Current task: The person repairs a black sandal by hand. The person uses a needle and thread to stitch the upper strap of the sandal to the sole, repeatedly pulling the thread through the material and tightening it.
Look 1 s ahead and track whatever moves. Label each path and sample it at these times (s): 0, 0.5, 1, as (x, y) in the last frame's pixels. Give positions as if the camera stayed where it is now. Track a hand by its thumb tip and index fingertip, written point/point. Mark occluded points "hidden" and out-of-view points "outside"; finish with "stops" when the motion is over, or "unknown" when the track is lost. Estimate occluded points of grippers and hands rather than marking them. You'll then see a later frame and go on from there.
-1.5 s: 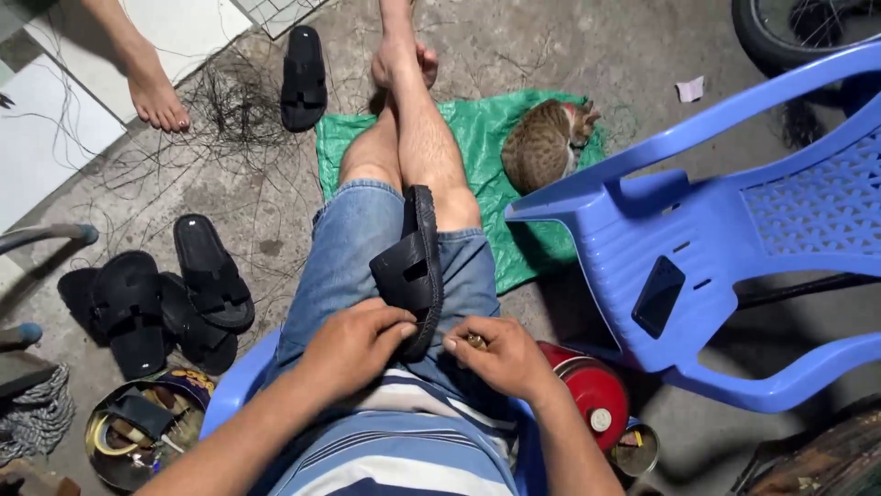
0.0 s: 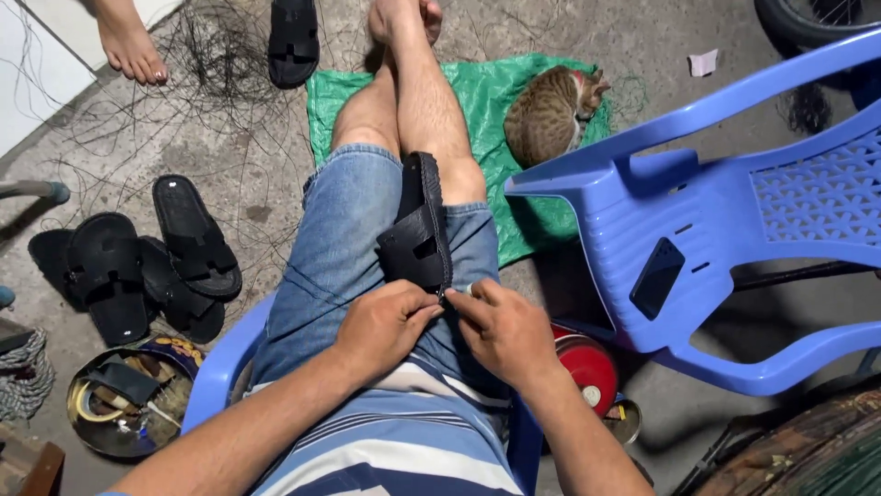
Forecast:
left hand: (436, 312)/(437, 306) (406, 328)/(412, 328) (427, 327)/(442, 297)

